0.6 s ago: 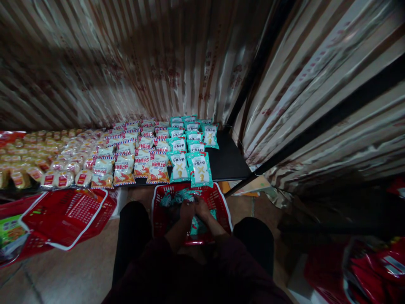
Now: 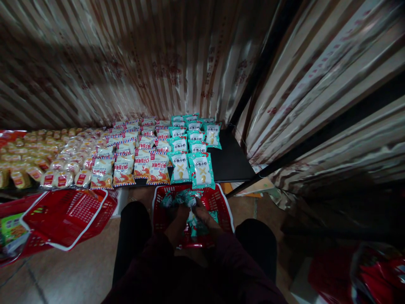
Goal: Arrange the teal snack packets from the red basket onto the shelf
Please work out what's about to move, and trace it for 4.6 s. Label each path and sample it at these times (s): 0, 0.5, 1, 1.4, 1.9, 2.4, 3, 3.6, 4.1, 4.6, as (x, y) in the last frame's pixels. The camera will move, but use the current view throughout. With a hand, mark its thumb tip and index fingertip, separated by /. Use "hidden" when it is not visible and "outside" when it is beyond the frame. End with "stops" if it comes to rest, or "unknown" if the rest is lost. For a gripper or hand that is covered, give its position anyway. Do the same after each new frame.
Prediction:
teal snack packet: hidden (197, 215) (199, 214) (198, 215) (204, 221) (200, 217) (202, 213) (206, 205) (211, 199) (217, 192)
right hand: (192, 208)/(190, 198) (198, 204)/(197, 204) (203, 200)/(201, 204) (201, 213)/(200, 202) (208, 223)/(204, 208) (203, 219)/(201, 204) (206, 214)/(202, 200) (215, 211)/(211, 193) (218, 221)/(216, 194) (224, 215)/(226, 186)

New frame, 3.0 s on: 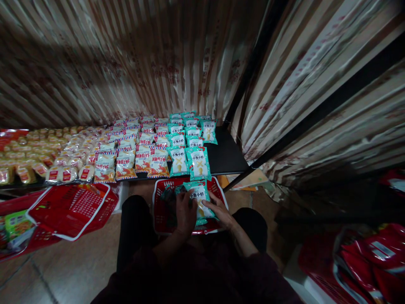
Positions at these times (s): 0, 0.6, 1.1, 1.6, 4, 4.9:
teal snack packet: (199, 201) (203, 193) (207, 188) (213, 180) (220, 192) (218, 185)
left hand: (193, 199)/(193, 191) (198, 193)/(196, 182) (202, 183)/(199, 174) (206, 178)/(207, 174) unknown
right hand: (203, 201)/(200, 190) (211, 197)/(208, 182) (214, 205)/(212, 183) (219, 199)/(221, 175) (232, 183)/(237, 175) (232, 187)/(226, 180)

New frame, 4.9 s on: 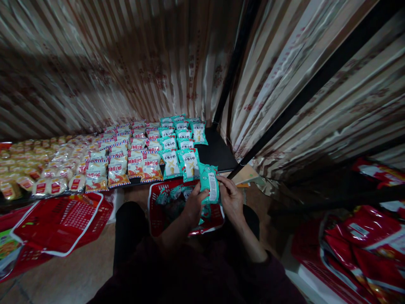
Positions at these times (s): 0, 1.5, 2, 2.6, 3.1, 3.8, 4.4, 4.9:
teal snack packet: (209, 183) (217, 177) (214, 171) (218, 156) (214, 144) (207, 139) stops
left hand: (209, 191)/(212, 180) (213, 189)/(206, 174) (211, 183)/(204, 174) (212, 167)/(210, 159) (215, 160)/(209, 148) (212, 151)/(204, 142) (210, 143)/(205, 139) (209, 142)/(207, 139)
right hand: (222, 184)/(216, 178) (224, 183)/(223, 173) (223, 175)/(220, 169) (224, 158)/(222, 155) (218, 149)/(218, 146) (212, 143)/(211, 142) stops

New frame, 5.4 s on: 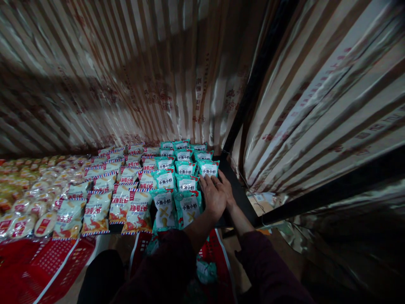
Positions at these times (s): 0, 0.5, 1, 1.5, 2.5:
left hand: (217, 184)/(209, 173) (215, 185)/(210, 176) (215, 185)/(207, 176) (217, 190)/(204, 179) (218, 257)/(225, 252)

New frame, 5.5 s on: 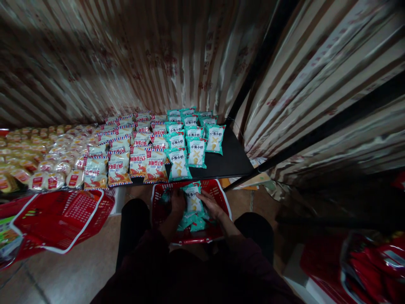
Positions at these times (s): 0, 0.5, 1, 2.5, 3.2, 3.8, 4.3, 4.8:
teal snack packet: (193, 198) (204, 200) (211, 200) (221, 185) (227, 185) (217, 187) (219, 192) (217, 189)
right hand: (196, 194)/(194, 192) (206, 197)/(203, 192) (213, 195)/(211, 193) (224, 195)/(224, 181) (244, 190)/(234, 177) (231, 187)/(232, 176) (230, 182)/(227, 180) (233, 182)/(232, 176)

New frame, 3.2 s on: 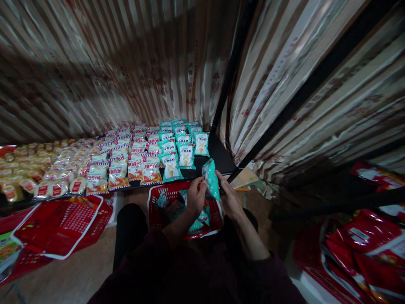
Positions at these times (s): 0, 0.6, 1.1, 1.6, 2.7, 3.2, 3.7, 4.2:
teal snack packet: (211, 179) (203, 181) (205, 186) (203, 184) (206, 175) (212, 173) (211, 171) (211, 167)
left hand: (204, 181)/(206, 179) (207, 183)/(205, 180) (204, 185)/(201, 183) (204, 187)/(205, 181) (200, 175)/(203, 168) (204, 176)/(208, 169) (209, 182)/(207, 172) (208, 182)/(206, 171)
right hand: (222, 179)/(216, 172) (213, 179)/(215, 172) (212, 176)/(212, 176) (215, 176)/(216, 172) (213, 186)/(212, 175) (215, 183)/(216, 175) (220, 179)/(217, 175) (222, 173)/(219, 169)

